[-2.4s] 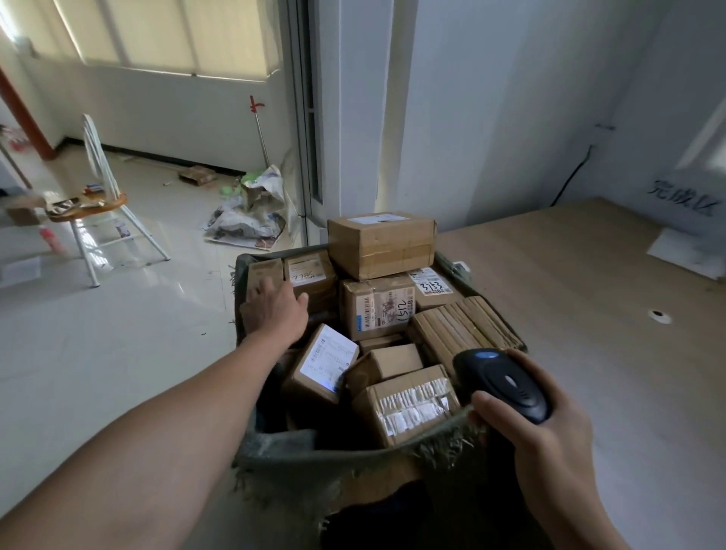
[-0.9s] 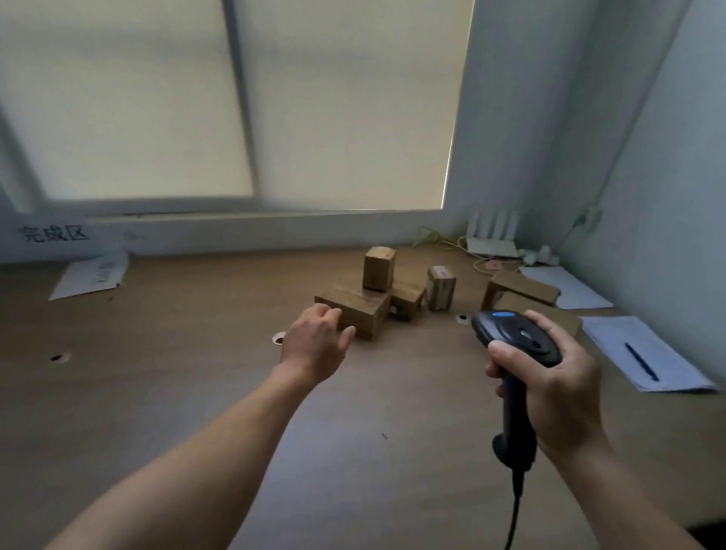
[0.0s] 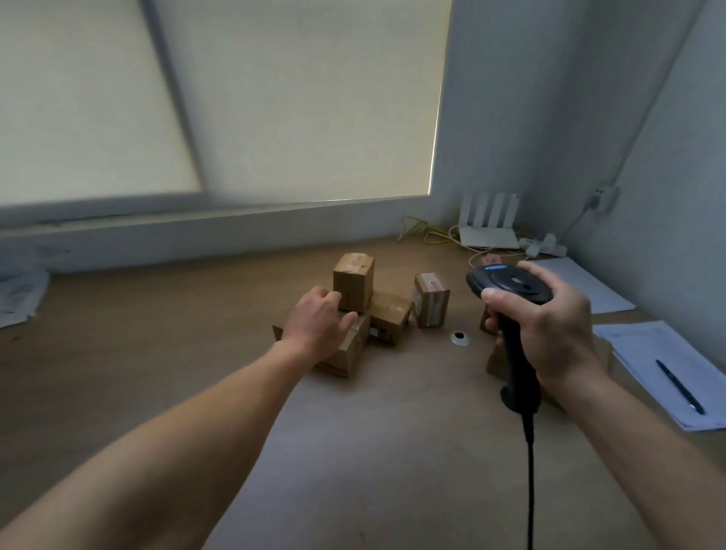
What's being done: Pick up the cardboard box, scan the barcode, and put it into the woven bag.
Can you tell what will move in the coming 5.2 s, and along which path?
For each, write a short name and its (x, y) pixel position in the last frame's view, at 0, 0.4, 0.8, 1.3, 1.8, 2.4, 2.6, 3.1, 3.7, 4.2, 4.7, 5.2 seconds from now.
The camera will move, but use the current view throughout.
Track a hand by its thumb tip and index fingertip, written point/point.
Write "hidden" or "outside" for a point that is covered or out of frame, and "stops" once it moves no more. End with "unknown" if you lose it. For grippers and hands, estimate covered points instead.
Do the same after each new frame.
black handheld barcode scanner: (513, 318) (453, 294) (446, 305) (447, 362) outside outside outside outside hidden hidden hidden hidden
small cardboard box with white label: (354, 281) (354, 281) (364, 275) (348, 349) outside outside outside outside outside hidden hidden hidden
left hand: (354, 309)/(340, 300) (369, 272)/(350, 259) (370, 278)/(357, 268) (332, 350)/(321, 344) outside outside outside outside/(141, 545) outside unknown
right hand: (486, 289)/(509, 258) (429, 275)/(455, 251) (425, 293)/(448, 268) (421, 338)/(451, 306) outside/(366, 497) outside/(314, 534) outside/(298, 529) outside unknown

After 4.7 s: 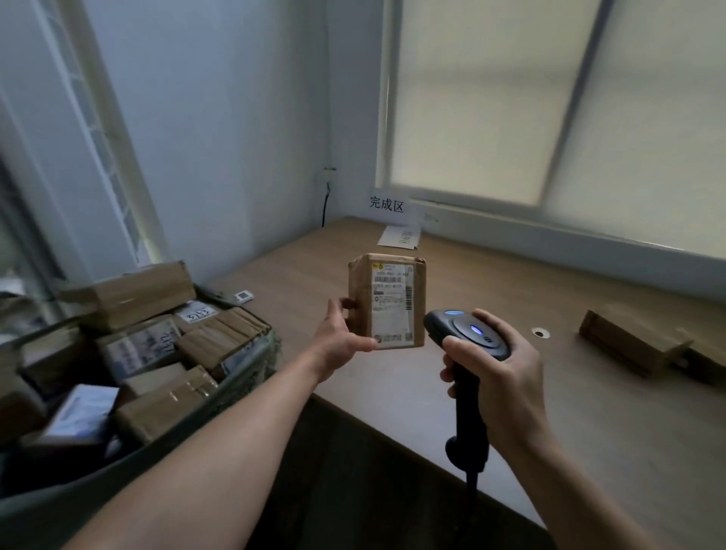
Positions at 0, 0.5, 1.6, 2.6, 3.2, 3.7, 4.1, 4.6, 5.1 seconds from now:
black handheld barcode scanner: (467, 366) (311, 342) (182, 340) (430, 371) outside outside outside outside outside
small cardboard box with white label: (388, 302) (208, 298) (39, 365) (51, 370) hidden hidden hidden hidden hidden
left hand: (378, 340)/(357, 304) (228, 337)/(212, 314) (45, 375)/(19, 379) (336, 335)/(324, 318) outside/(696, 370) outside outside outside outside
right hand: (446, 348)/(468, 306) (285, 329)/(313, 290) (157, 345)/(183, 312) (402, 358)/(431, 322) outside outside outside outside outside

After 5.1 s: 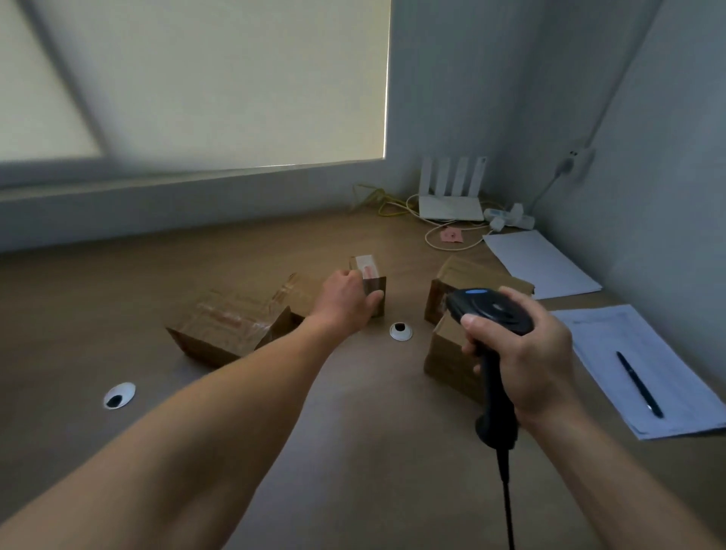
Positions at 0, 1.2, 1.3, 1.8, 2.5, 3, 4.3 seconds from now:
black handheld barcode scanner: (491, 342) (494, 443) (501, 516) outside outside outside hidden
small flat cardboard box marked 1512: (369, 284) (360, 402) (345, 438) outside outside outside outside
left hand: (378, 290)/(359, 282) (363, 421)/(369, 398) (338, 478)/(344, 449) outside outside outside unknown
right hand: (466, 315)/(493, 281) (457, 406)/(491, 370) (459, 479)/(495, 414) outside outside outside unknown

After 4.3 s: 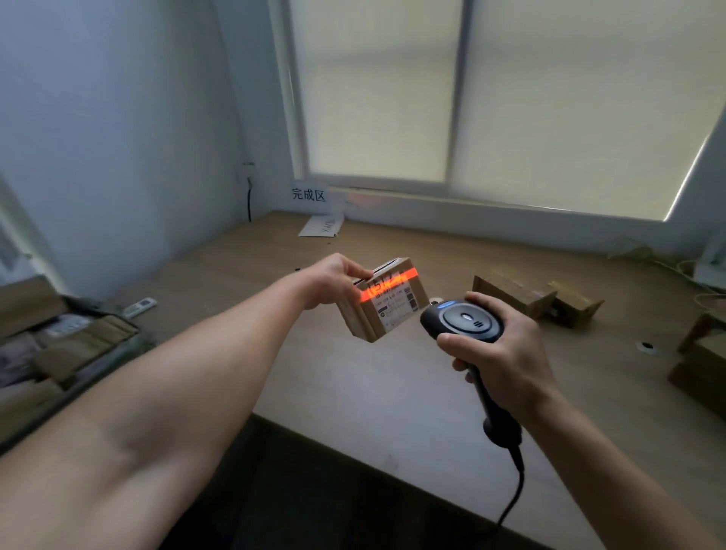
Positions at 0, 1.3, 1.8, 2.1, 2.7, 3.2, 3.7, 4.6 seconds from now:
black handheld barcode scanner: (471, 340) (70, 349) (6, 354) (40, 350) (59, 347) (51, 346) (57, 349) (218, 347)
small flat cardboard box marked 1512: (383, 299) outside outside outside outside outside outside outside
left hand: (356, 303)/(371, 280) outside outside outside outside outside outside (160, 326)/(159, 316)
right hand: (433, 346)/(461, 294) (27, 363)/(74, 307) outside/(26, 318) outside/(50, 320) (30, 363)/(61, 319) (4, 368)/(65, 318) (10, 370)/(72, 320) (187, 348)/(230, 305)

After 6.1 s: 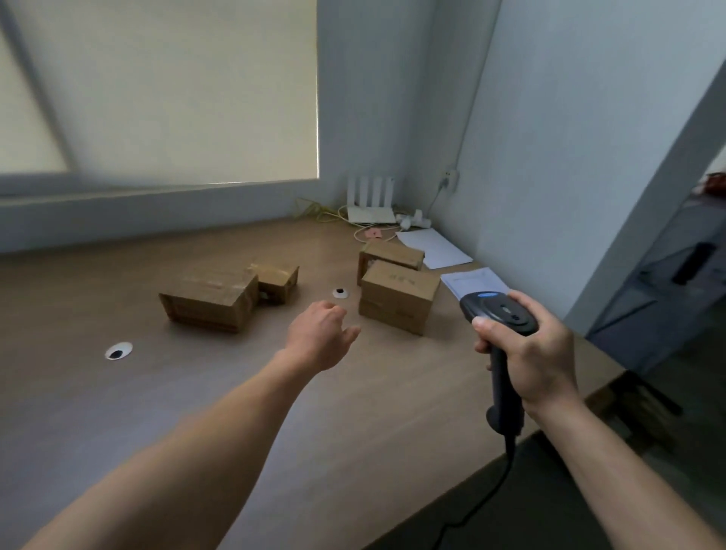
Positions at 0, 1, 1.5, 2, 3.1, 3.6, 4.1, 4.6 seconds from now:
black handheld barcode scanner: (500, 340) (505, 253) (497, 260) (465, 292) (439, 355) (431, 358) (336, 435) outside
large taped cardboard box: (398, 296) (455, 249) (457, 251) (426, 311) (359, 410) (357, 430) outside hidden
left hand: (358, 322)/(343, 316) (445, 280)/(432, 273) (452, 296)/(444, 293) (407, 357)/(403, 355) (327, 462)/(268, 435) (326, 499)/(253, 462) outside outside
right hand: (476, 317)/(488, 292) (493, 242)/(492, 234) (484, 255)/(488, 244) (453, 284)/(448, 267) (423, 354)/(414, 321) (417, 358)/(402, 324) (300, 446)/(291, 378) outside

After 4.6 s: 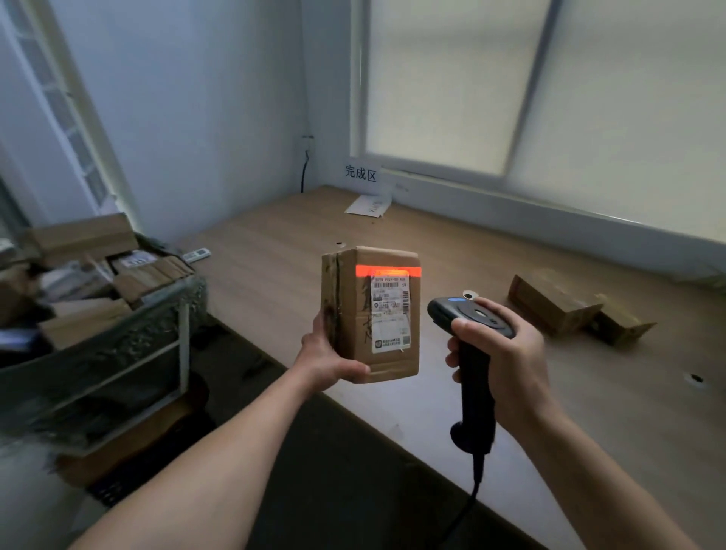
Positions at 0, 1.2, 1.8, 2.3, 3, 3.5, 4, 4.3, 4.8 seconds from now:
black handheld barcode scanner: (472, 352) (424, 320) (264, 277) (101, 261) (79, 271) (64, 267) (59, 257) (36, 241) outside
large taped cardboard box: (371, 314) (304, 292) (188, 253) outside outside outside outside outside outside
left hand: (370, 369)/(335, 305) (311, 346)/(262, 292) (180, 293)/(151, 252) outside outside outside outside outside outside
right hand: (453, 325)/(461, 297) (402, 305)/(406, 269) (239, 267)/(261, 235) (57, 252)/(106, 224) (46, 266)/(72, 234) (42, 265)/(50, 238) (28, 250)/(48, 223) (13, 234)/(27, 207) outside/(1, 208)

